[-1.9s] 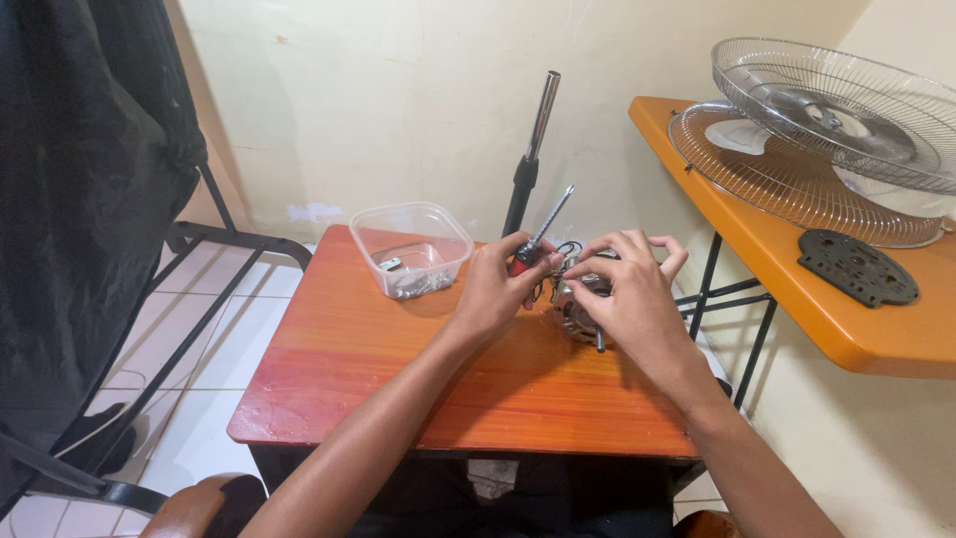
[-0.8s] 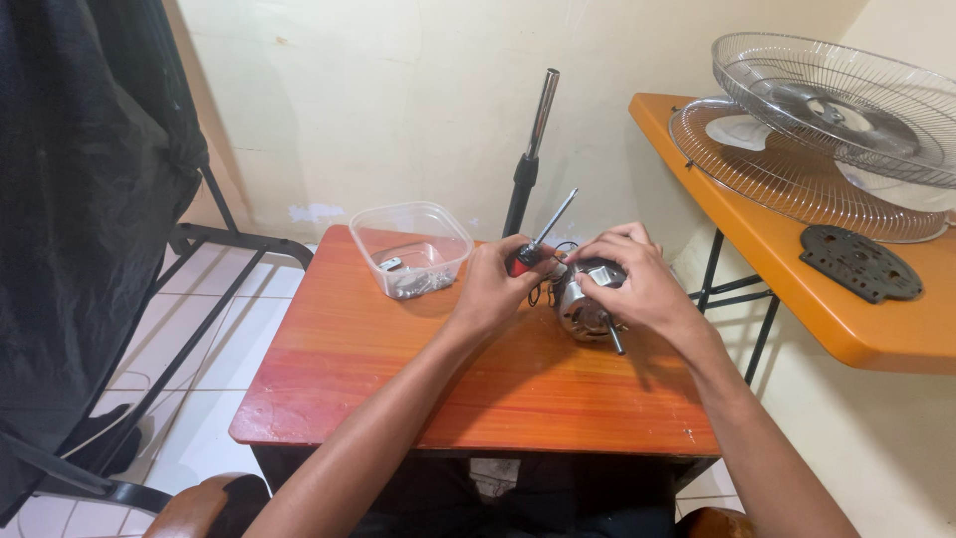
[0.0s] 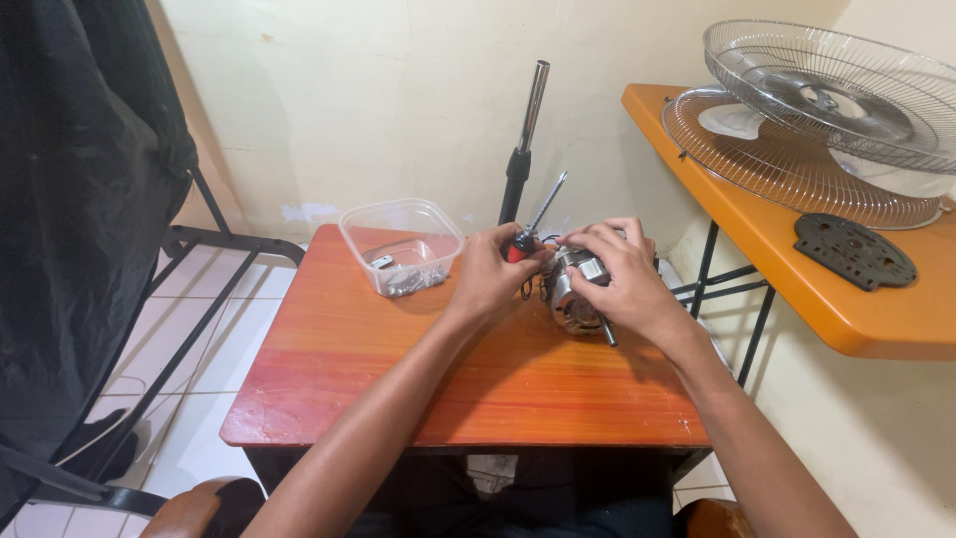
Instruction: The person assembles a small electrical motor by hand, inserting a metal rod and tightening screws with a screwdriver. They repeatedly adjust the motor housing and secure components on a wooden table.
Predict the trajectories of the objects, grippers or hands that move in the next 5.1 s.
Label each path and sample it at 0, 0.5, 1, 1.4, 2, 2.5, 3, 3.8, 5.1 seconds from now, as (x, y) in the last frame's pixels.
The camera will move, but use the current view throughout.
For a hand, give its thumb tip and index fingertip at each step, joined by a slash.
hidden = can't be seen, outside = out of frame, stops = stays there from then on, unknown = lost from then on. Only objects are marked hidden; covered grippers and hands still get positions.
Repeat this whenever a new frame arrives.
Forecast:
red and black screwdriver: (526, 238) (536, 236) (542, 231) (536, 229) (534, 233) (546, 239) (547, 239) (559, 246) (523, 284)
left hand: (550, 254)/(536, 256) (553, 255)/(543, 249) (556, 252)/(556, 246) (558, 252)/(556, 246) (563, 263)/(560, 240) (570, 266)/(564, 249) (576, 266)/(564, 245) (577, 260)/(560, 253) (523, 293)/(524, 279)
right hand: (571, 278)/(566, 246) (569, 276)/(569, 247) (571, 275)/(576, 250) (572, 275)/(577, 250) (572, 271)/(573, 246) (588, 254)/(587, 247) (586, 251)/(584, 247) (569, 295)/(597, 250) (571, 282)/(601, 249)

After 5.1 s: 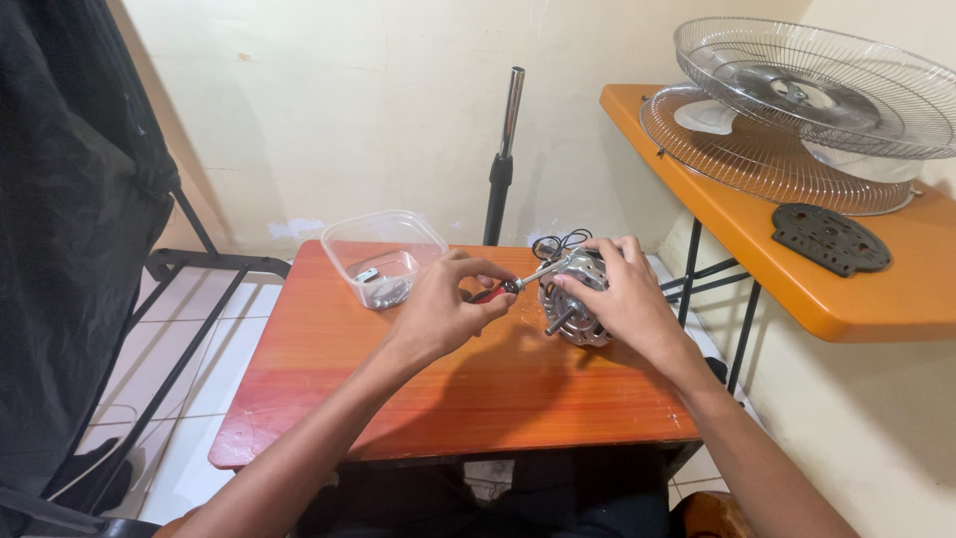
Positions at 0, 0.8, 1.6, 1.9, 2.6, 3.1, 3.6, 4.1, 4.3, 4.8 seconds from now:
red and black screwdriver: (508, 287) (509, 283) (514, 282) (513, 282) (508, 248) (554, 243) (517, 237) (516, 239) (516, 241) (532, 250)
metal electric fan motor: (578, 296) (578, 297) (578, 296) (578, 295) (587, 293) (581, 290) (557, 278) (558, 279) (557, 280) (567, 294)
left hand: (508, 296)/(510, 282) (511, 282)/(491, 269) (515, 297)/(507, 275) (516, 296)/(506, 275) (554, 300)/(510, 258) (600, 312)/(549, 249) (545, 276)/(529, 239) (543, 274)/(531, 236) (543, 280)/(533, 236) (557, 306)/(553, 242)
right hand: (557, 282)/(585, 248) (558, 280)/(589, 248) (558, 280)/(588, 250) (557, 281)/(587, 250) (606, 257)/(596, 265) (626, 275)/(609, 252) (621, 270)/(629, 243) (612, 281)/(620, 253) (597, 308)/(595, 289) (616, 276)/(619, 271)

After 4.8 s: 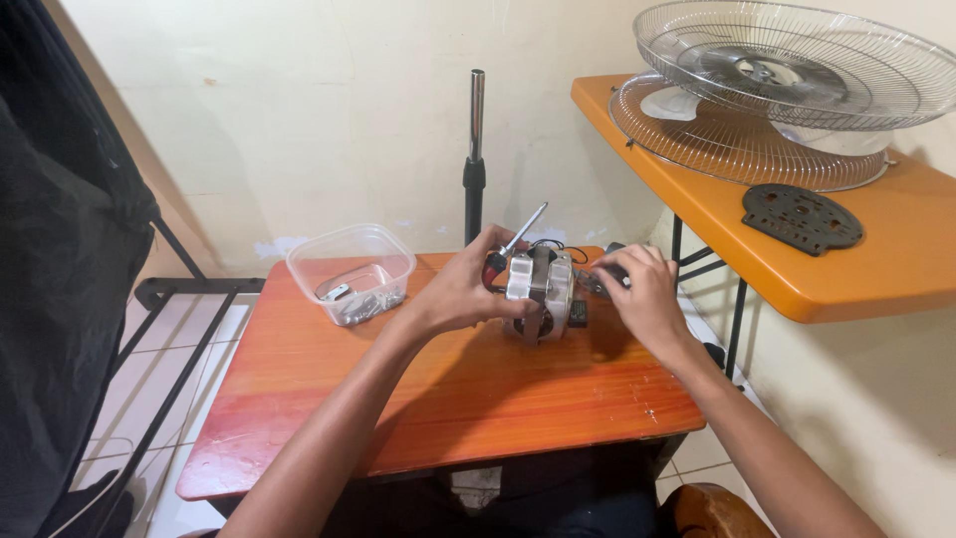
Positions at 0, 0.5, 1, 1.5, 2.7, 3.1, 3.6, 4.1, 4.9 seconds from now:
red and black screwdriver: (502, 254) (523, 278) (496, 277) (488, 276) (472, 309) stops
left hand: (531, 308)/(524, 243) (570, 341)/(522, 262) (518, 313)/(506, 263) (503, 306)/(503, 263) (475, 311)/(488, 288) (480, 310)/(486, 292) stops
right hand: (596, 272)/(599, 267) (576, 252)/(575, 252) (557, 244)/(563, 242) (526, 264)/(554, 254) (540, 308)/(545, 252) (540, 299)/(553, 256) (549, 250)/(543, 248) (535, 302)/(551, 253) (521, 301)/(552, 254)

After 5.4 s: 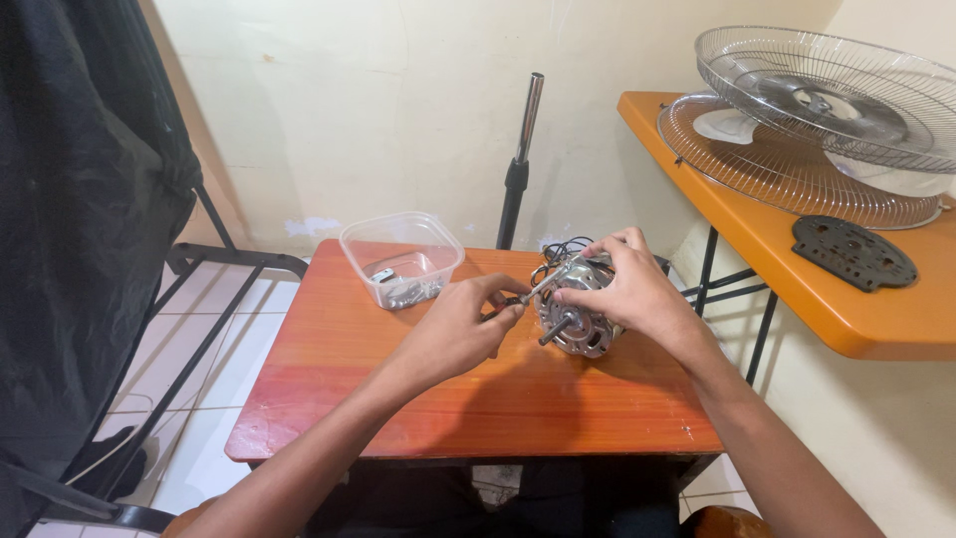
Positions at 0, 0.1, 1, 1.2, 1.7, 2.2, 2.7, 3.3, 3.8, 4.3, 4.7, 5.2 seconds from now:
left hand: (520, 309)/(524, 294) (521, 308)/(526, 297) (515, 309)/(523, 288) (512, 308)/(522, 289) (514, 306)/(523, 288) (512, 307)/(522, 289) (505, 303)/(510, 287) (511, 305)/(520, 287) (509, 306)/(519, 287) (508, 306)/(515, 290) (499, 309)/(506, 280) (503, 315)/(513, 283)
right hand: (556, 301)/(588, 257) (557, 301)/(588, 257) (581, 251)/(582, 254) (579, 251)/(577, 253) (583, 259)/(571, 249) (577, 255)/(575, 252) (592, 236)/(581, 230) (579, 250)/(572, 242) (577, 251)/(568, 241) (566, 244)/(565, 235) (550, 300)/(566, 233) (561, 302)/(584, 243)

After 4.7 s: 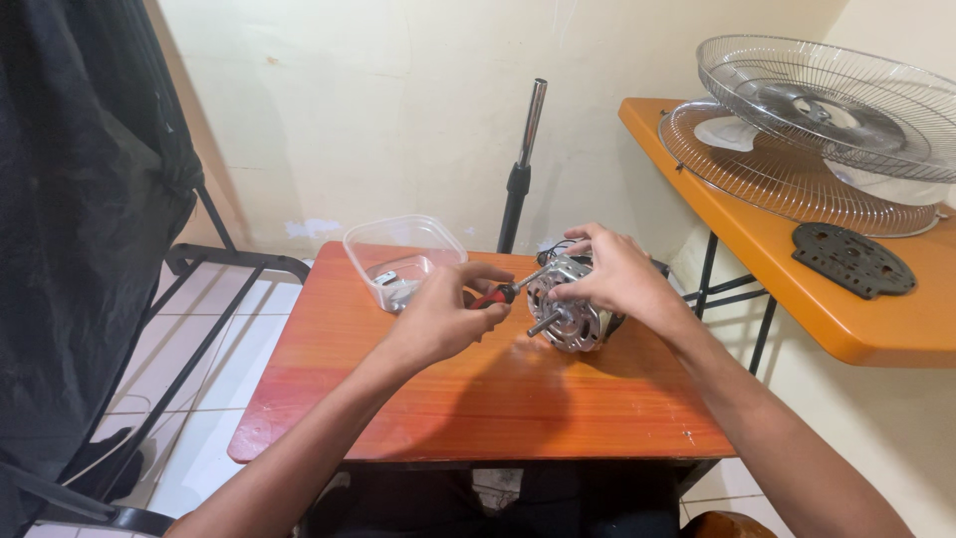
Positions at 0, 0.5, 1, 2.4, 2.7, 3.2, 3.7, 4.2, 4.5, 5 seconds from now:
red and black screwdriver: (505, 293) (513, 298) stops
left hand: (503, 310)/(509, 281) (507, 316)/(516, 285) (511, 310)/(524, 289) (514, 316)/(519, 265) (523, 306)/(518, 275) (516, 303)/(507, 276) (526, 321)/(535, 270) (490, 281)/(508, 275) (513, 308)/(515, 264) (509, 297)/(487, 255)
right hand: (552, 301)/(569, 235) (563, 304)/(587, 245) (568, 308)/(598, 256) stops

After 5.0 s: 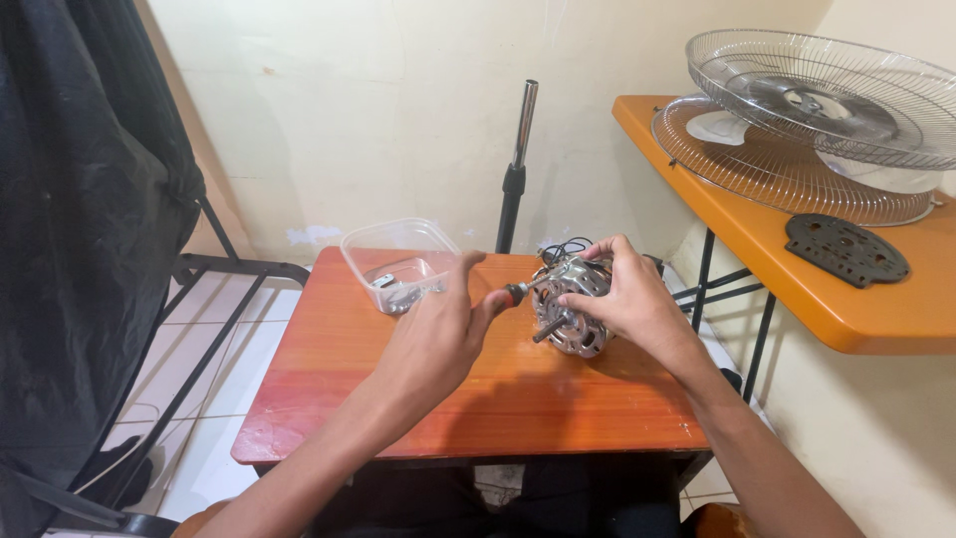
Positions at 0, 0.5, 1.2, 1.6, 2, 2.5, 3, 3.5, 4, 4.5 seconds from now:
left hand: (502, 298)/(480, 257) (508, 308)/(491, 275) (511, 316)/(523, 279) (501, 310)/(516, 273) (505, 292)/(486, 251) (501, 325)/(514, 292) (504, 317)/(508, 290) (503, 318)/(490, 294) (512, 306)/(511, 282) (507, 313)/(504, 275)

